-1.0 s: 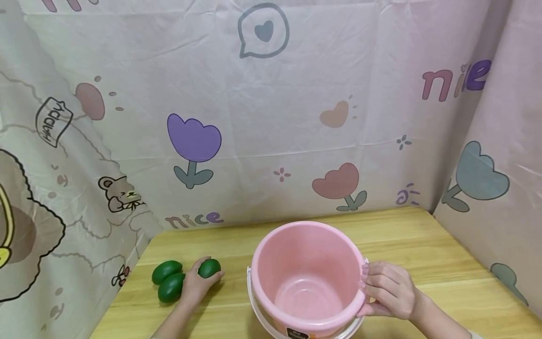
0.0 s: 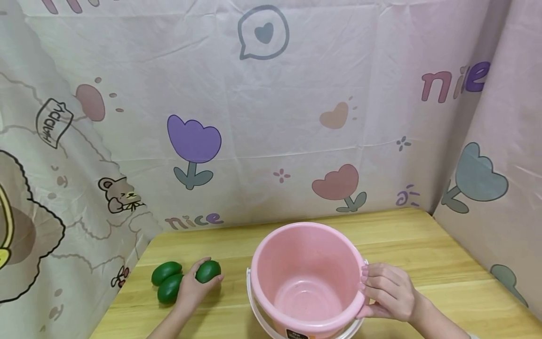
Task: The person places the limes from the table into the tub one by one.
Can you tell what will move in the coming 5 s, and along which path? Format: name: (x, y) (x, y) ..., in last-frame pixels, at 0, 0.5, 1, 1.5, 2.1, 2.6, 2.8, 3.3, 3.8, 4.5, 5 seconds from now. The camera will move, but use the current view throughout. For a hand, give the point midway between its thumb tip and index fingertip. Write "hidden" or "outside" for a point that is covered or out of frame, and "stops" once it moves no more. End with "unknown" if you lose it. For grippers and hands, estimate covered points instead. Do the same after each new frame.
green lime: (207, 271) (208, 272) (210, 271) (211, 271) (213, 269) (215, 267) (216, 268) (215, 264) (218, 262) stops
left hand: (208, 269) (209, 269) (211, 269) (213, 269) (217, 268) (220, 265) (221, 266) (221, 261) (224, 260) (227, 258) (228, 258)

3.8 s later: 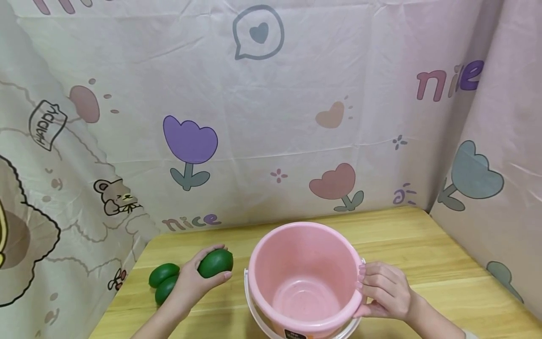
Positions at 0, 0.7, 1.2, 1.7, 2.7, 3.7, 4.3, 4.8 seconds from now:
green lime: (215, 263) (217, 261) (218, 261) (221, 259) (228, 253) (244, 249) (258, 247) (271, 246)
left hand: (221, 261) (224, 259) (225, 259) (229, 257) (237, 253) (254, 250) (268, 248) (280, 247)

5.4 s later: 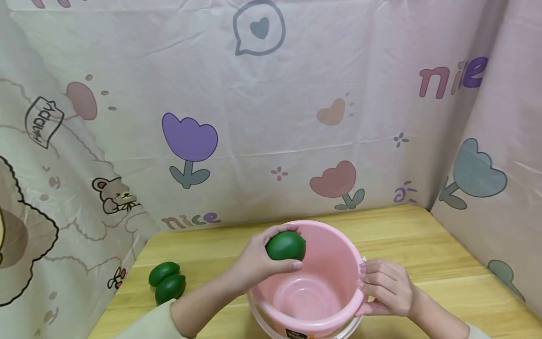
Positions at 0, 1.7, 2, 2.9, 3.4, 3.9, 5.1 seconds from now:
green lime: (285, 247) (291, 312) stops
left hand: (296, 247) (291, 243) (289, 245) (277, 240) (266, 235) (252, 228) (235, 227)

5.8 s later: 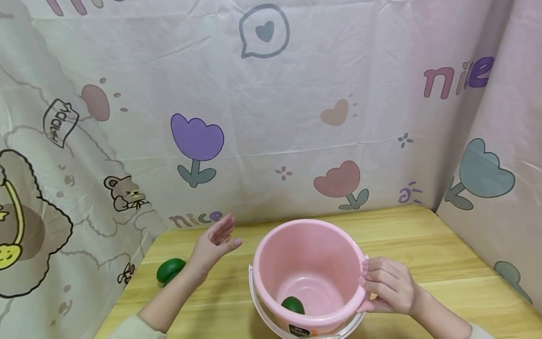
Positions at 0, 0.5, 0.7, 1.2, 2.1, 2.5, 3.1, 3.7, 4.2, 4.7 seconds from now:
left hand: (230, 230) (229, 232) (227, 235) (220, 239) (213, 243) (206, 244) (201, 249) (194, 255) (186, 255) (178, 259)

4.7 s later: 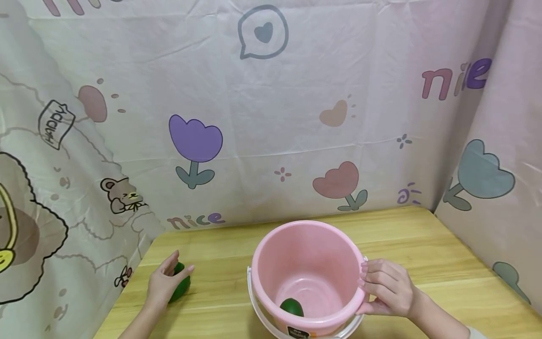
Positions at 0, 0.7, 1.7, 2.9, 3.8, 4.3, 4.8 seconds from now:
green lime: (180, 288) (180, 288) (177, 282) (179, 277) (182, 280) stops
left hand: (176, 261) (170, 266) (172, 277) (176, 279) (180, 281) stops

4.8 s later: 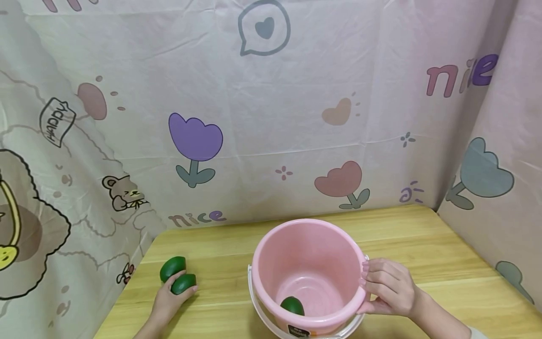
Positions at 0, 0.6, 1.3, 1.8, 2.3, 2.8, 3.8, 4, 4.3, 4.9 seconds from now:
green lime: (183, 283) (185, 285) (187, 287) (188, 288) (191, 290) (199, 290) (211, 291) (212, 290) (214, 290) (217, 287)
left hand: (183, 282) (184, 283) (186, 285) (189, 287) (192, 288) (200, 289) (212, 289) (215, 289) (217, 288) (220, 286)

